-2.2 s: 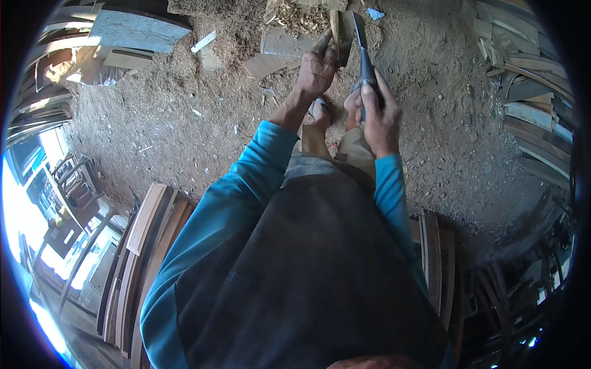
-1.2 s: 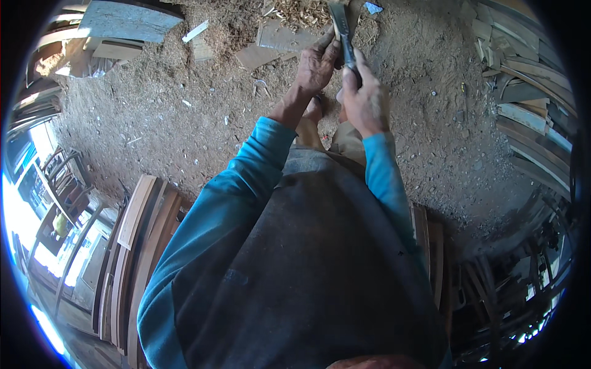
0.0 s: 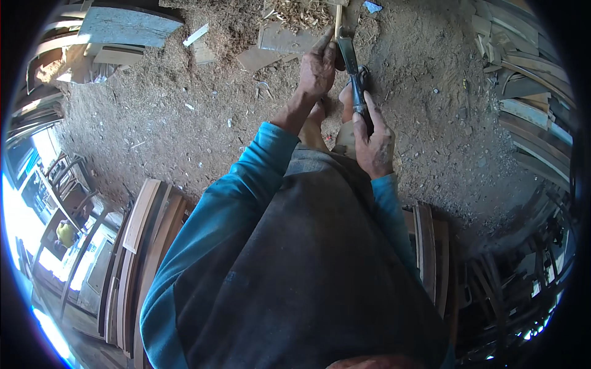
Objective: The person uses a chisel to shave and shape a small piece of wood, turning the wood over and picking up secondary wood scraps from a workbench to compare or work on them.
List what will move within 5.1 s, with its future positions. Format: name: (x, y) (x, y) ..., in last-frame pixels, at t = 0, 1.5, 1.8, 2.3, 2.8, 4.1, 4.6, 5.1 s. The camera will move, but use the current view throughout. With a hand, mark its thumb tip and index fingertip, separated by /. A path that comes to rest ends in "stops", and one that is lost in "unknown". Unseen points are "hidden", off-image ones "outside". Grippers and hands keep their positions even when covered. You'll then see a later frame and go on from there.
wide metal chisel with dark handle: (356, 85) (351, 79) (346, 61) (345, 65) (345, 61) (345, 64) (341, 69) (348, 63)
small thin wooden stick: (338, 23) (334, 22) (333, 18) stops
left hand: (334, 45)/(334, 33) (333, 45)/(335, 38) (332, 42)/(331, 29) (333, 41)/(330, 29) (332, 42)/(334, 31) (331, 37)/(330, 24) stops
right hand: (358, 116)/(366, 93) (351, 103)/(359, 83) (344, 82)/(354, 62) (344, 79)/(354, 59) (345, 82)/(354, 64) (344, 92)/(352, 72) (345, 92)/(352, 73) (349, 89)/(357, 71)

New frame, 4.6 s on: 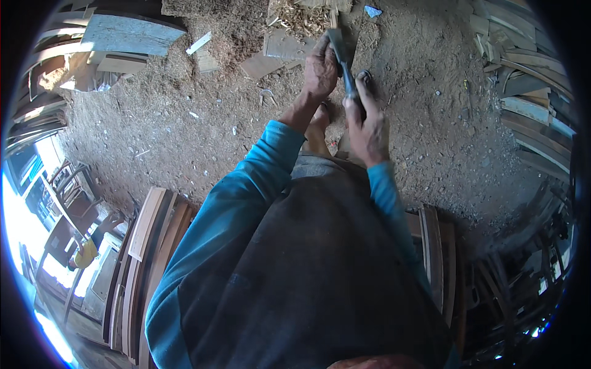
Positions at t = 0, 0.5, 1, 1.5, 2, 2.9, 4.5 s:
wide metal chisel with dark handle: (347, 76) (353, 69) (346, 54) (357, 77) (351, 61) (351, 79) (380, 35)
small thin wooden stick: (334, 22) (337, 21) (337, 22) (337, 24) (335, 24) (330, 25) (357, 59)
left hand: (335, 44)/(334, 29) (336, 43)/(336, 30) (335, 41)/(336, 30) (338, 44)/(337, 31) (338, 45)/(338, 32) (326, 38)/(333, 31) (343, 44)/(346, 47)
right hand: (352, 98)/(358, 79) (355, 94)/(363, 77) (348, 76)/(356, 58) (359, 100)/(364, 80) (350, 80)/(358, 62) (354, 99)/(361, 78) (377, 72)/(385, 64)

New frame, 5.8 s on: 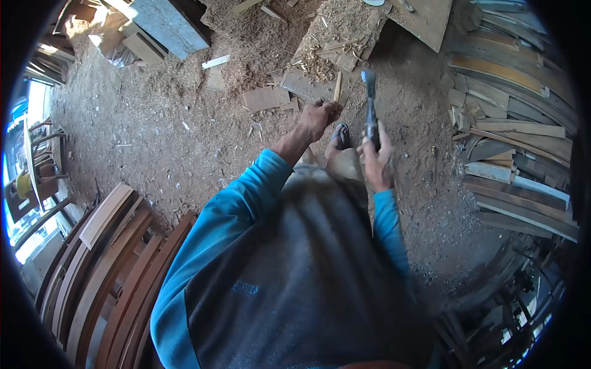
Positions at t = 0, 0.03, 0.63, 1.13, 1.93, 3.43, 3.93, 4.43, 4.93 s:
wide metal chisel with dark handle: (371, 112) (368, 115) (342, 131) (344, 123) (344, 122) (349, 103) (343, 128) (341, 127) (347, 109)
left hand: (334, 104)/(338, 106) (336, 101)/(339, 104) (336, 99)/(338, 92) (337, 101)/(340, 94) (336, 100)/(337, 92) (340, 97)/(343, 91) (336, 99)/(340, 96) (337, 98)/(341, 92) (335, 97)/(337, 92)
right hand: (368, 137)/(377, 122) (364, 143)/(374, 126) (339, 153)/(350, 136) (341, 141)/(349, 126) (342, 139)/(351, 127) (345, 122)/(352, 115) (339, 144)/(346, 134) (339, 140)/(349, 128) (342, 126)/(346, 120)

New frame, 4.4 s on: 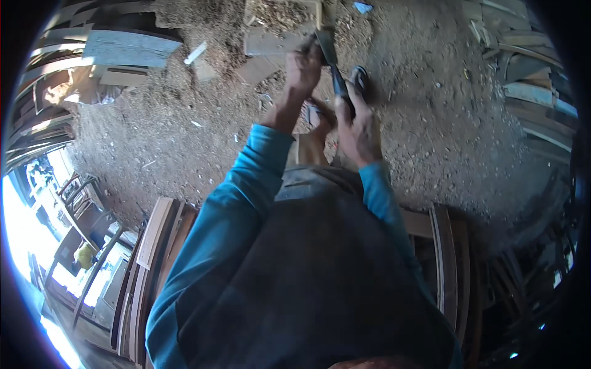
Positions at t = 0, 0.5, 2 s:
wide metal chisel with dark handle: (337, 77) (336, 53) (361, 51)
right hand: (339, 96)/(349, 75) (337, 76)/(343, 66) (355, 78)/(358, 58)

